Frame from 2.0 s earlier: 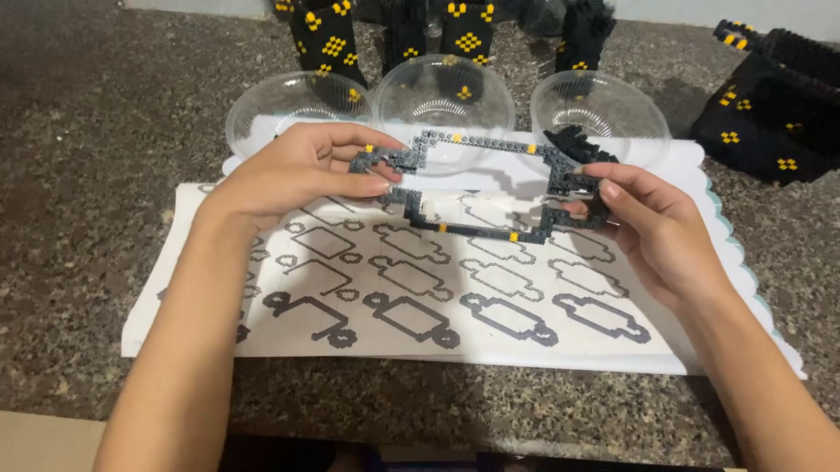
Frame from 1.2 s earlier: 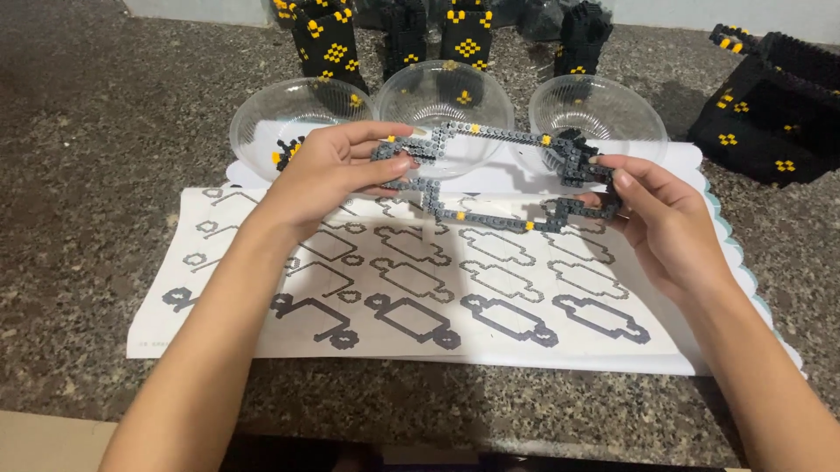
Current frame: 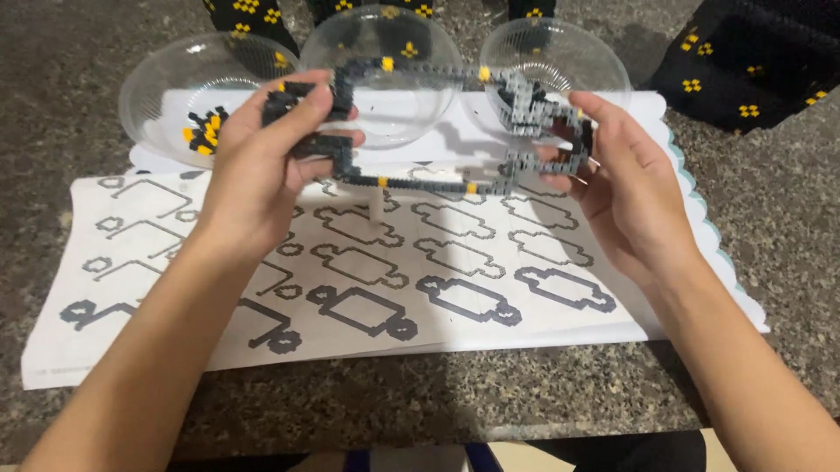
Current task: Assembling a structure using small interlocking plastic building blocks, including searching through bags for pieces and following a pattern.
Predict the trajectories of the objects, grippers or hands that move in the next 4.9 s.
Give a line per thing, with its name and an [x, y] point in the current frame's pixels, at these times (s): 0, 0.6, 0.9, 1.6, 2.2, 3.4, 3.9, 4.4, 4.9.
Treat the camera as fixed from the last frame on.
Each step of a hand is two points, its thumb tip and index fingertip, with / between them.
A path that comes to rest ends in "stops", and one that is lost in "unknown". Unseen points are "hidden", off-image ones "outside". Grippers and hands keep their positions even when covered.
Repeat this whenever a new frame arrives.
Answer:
black and yellow block frame: [428, 128] [455, 126] [467, 134] [471, 135] [473, 135] [474, 134] [471, 130] [469, 137] [466, 146]
left hand: [326, 96]/[326, 77] [338, 99]/[339, 83] [352, 111]/[354, 91] [354, 111]/[356, 91] [354, 111]/[357, 90] [355, 112]/[359, 93] [351, 109]/[353, 90] [351, 110]/[358, 94] [348, 119]/[356, 95]
right hand: [603, 121]/[573, 100] [529, 203]/[553, 234] [542, 202]/[530, 151] [551, 201]/[536, 158] [556, 200]/[544, 170] [558, 199]/[550, 169] [551, 213]/[540, 161] [546, 216]/[538, 164] [557, 217]/[543, 175]

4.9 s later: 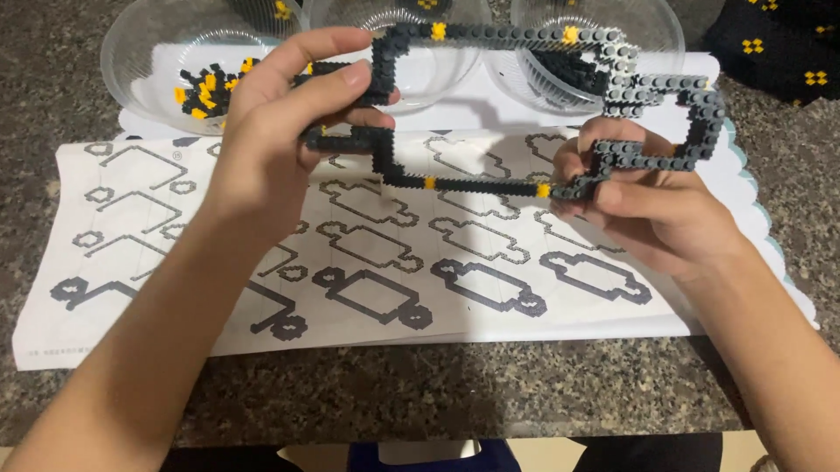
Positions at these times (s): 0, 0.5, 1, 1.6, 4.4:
black and yellow block frame: [499, 111] [486, 143] [481, 168] [491, 249] hidden
left hand: [360, 75]/[368, 47] [367, 88]/[392, 75] [390, 119]/[406, 116] [434, 200]/[424, 212] outside
right hand: [599, 197]/[586, 147] [592, 220]/[567, 171] [582, 251]/[559, 222] [601, 224]/[570, 207] [584, 69]/[585, 27]

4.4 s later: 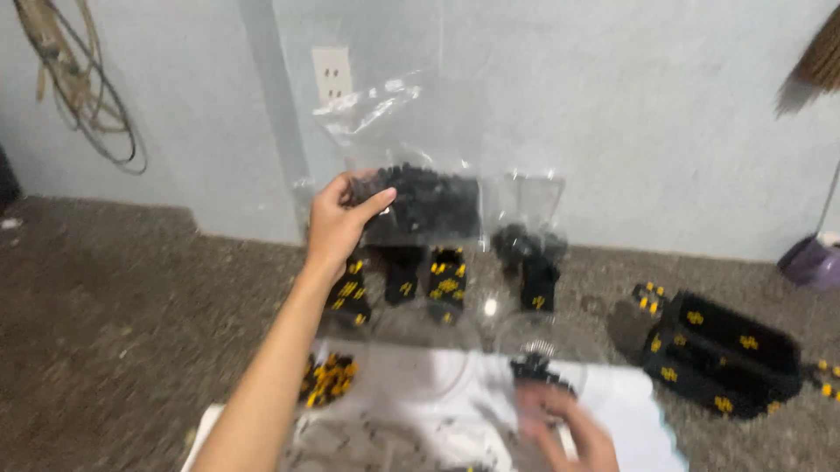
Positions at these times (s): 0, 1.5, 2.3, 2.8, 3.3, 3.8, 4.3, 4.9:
large clear bag of black blocks: [409, 186] [344, 312] [346, 304] [355, 317] [349, 312] [350, 311] [330, 302] [379, 327]
left hand: [389, 192]/[377, 174] [308, 292]/[338, 270] [331, 285]/[360, 274] [362, 300]/[351, 279] [353, 287]/[333, 287] [348, 275]/[332, 284] [342, 277]/[319, 289] [400, 296]/[381, 294]
right hand: [513, 411]/[514, 384] [443, 329]/[417, 322] [429, 328]/[421, 330] [424, 339]/[416, 339] [418, 343]/[411, 340] [418, 348]/[414, 347] [421, 352]/[414, 348] [407, 329]/[401, 315]

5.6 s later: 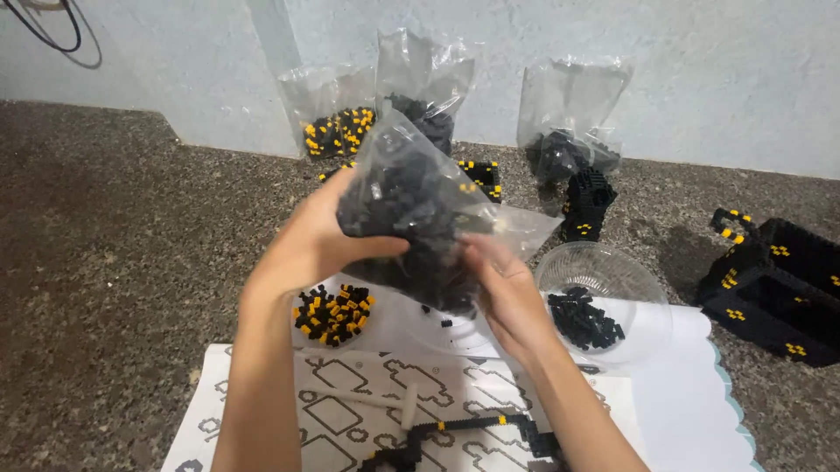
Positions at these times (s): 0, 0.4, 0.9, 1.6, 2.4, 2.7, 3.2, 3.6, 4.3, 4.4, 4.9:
large clear bag of black blocks: [417, 220] [401, 207] [387, 187] [382, 176] [380, 174] [378, 172] [379, 175] [378, 176] [378, 178] [378, 177] [365, 169]
left hand: [407, 249]/[388, 174] [387, 227]/[356, 154] [372, 213]/[328, 135] [363, 196]/[323, 129] [363, 193]/[321, 128] [359, 194]/[320, 130] [364, 197]/[324, 130] [364, 199]/[326, 134] [361, 200]/[333, 135] [359, 200]/[330, 136] [343, 197]/[309, 134]
right hand: [468, 252]/[459, 239] [482, 260]/[468, 247] [463, 286]/[447, 268] [469, 285]/[460, 266] [467, 272]/[461, 260] [467, 274]/[460, 256] [462, 263]/[459, 266] [461, 269]/[454, 259] [453, 279]/[450, 280] [455, 279]/[452, 281] [464, 289]/[452, 274]

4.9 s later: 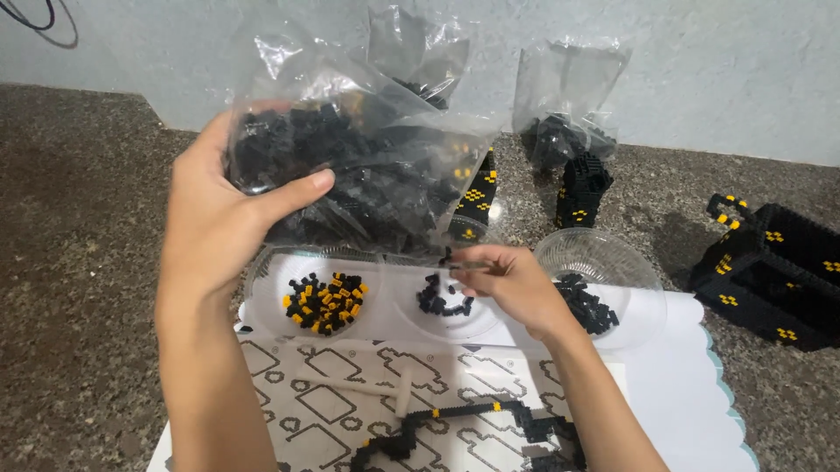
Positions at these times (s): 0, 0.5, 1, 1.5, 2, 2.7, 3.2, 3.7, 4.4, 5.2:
large clear bag of black blocks: [354, 152] [359, 153] [377, 157] [366, 152] [352, 145] [362, 152] [378, 158] [359, 155] [357, 144] [347, 138]
left hand: [331, 181]/[293, 113] [337, 179]/[302, 113] [357, 180]/[327, 120] [346, 177]/[311, 112] [329, 171]/[296, 113] [335, 172]/[300, 108] [353, 177]/[327, 117] [331, 175]/[300, 112] [326, 160]/[296, 103] [310, 156]/[276, 100]
right hand: [459, 277]/[446, 262] [459, 253]/[448, 241] [453, 256]/[444, 243] [447, 258]/[443, 256] [452, 259]/[442, 239] [457, 254]/[454, 240] [445, 263]/[436, 262] [453, 272]/[441, 260] [450, 255]/[445, 234] [465, 268]/[450, 257]

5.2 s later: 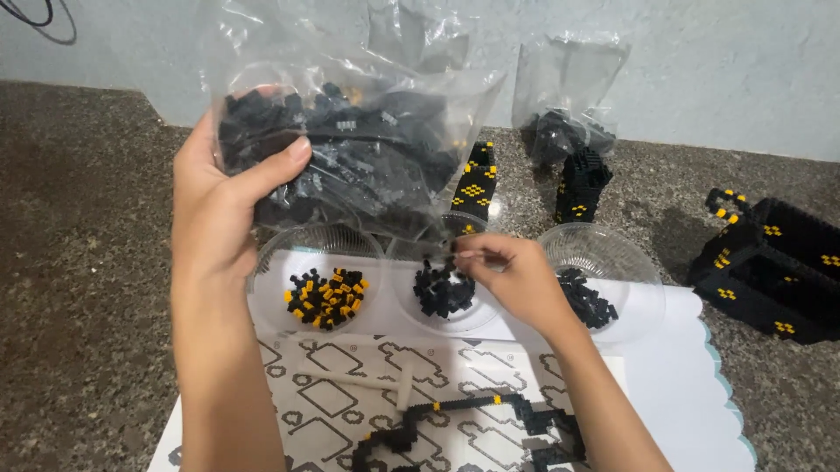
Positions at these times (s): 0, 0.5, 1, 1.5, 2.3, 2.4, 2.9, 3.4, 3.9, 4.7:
large clear bag of black blocks: [346, 134] [358, 131] [354, 116] [350, 128] [368, 138] [370, 146] [369, 149] [358, 138] [381, 146] [368, 145]
left hand: [311, 150]/[276, 95] [307, 130]/[291, 119] [286, 137]/[290, 122] [294, 137]/[281, 127] [321, 144]/[303, 116] [322, 144]/[302, 119] [327, 144]/[305, 113] [318, 147]/[290, 113] [362, 165]/[326, 108] [349, 160]/[314, 110]
right hand: [464, 263]/[449, 252] [490, 223]/[474, 205] [494, 214]/[470, 199] [494, 215]/[481, 200] [478, 232]/[468, 213] [469, 236]/[465, 219] [467, 246]/[463, 235] [470, 255]/[459, 232] [461, 248]/[461, 221] [474, 265]/[460, 224]

